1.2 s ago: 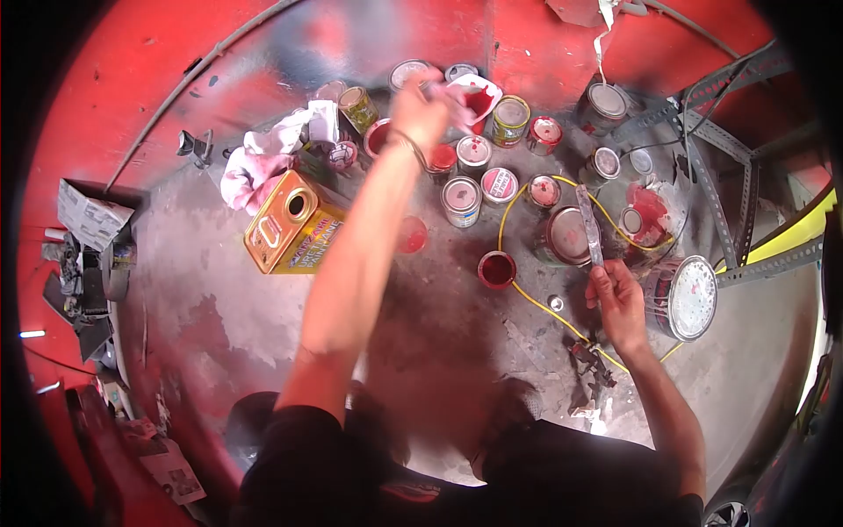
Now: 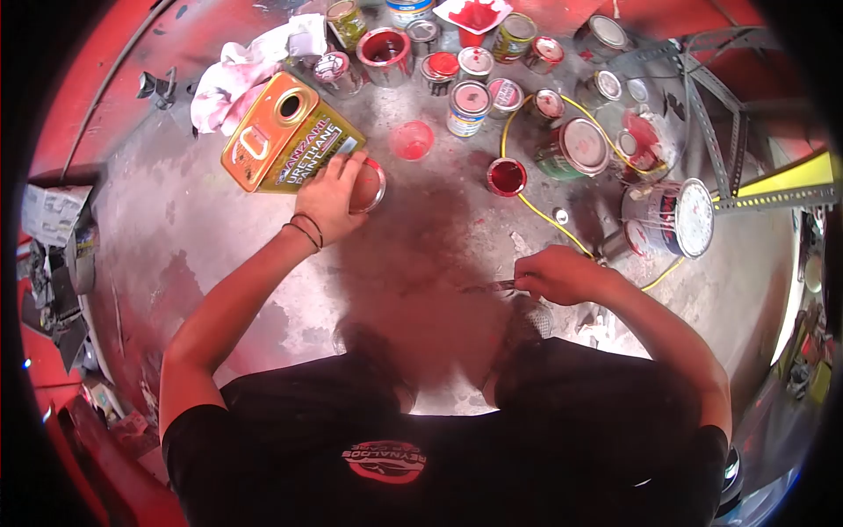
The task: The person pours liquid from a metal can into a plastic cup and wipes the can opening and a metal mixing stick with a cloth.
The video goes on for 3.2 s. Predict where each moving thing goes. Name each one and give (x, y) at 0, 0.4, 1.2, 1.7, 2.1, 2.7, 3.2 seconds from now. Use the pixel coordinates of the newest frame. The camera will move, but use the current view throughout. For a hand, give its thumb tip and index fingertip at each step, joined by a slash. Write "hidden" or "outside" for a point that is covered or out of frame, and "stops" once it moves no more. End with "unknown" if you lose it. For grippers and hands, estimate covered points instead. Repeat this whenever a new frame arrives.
metal mixing stick: (493, 286) (525, 261) (574, 263) (574, 278) (570, 267) (522, 178) (468, 99)
small open can of red paint: (506, 177) (506, 177) (549, 134) (545, 66) (536, 69) (525, 73) (525, 73)
left hand: (362, 217)/(363, 152) (409, 221)/(428, 163) (555, 144)/(563, 104) (536, 74)/(560, 51) (538, 71)/(544, 56) (533, 54)/(533, 55) (143, 73)/(163, 66)
right hand: (523, 282)/(527, 283) (567, 265)/(561, 260) (607, 266)/(596, 259) (603, 280)/(595, 276) (602, 270)/(595, 266) (580, 235)/(574, 240) (505, 144)/(499, 140)

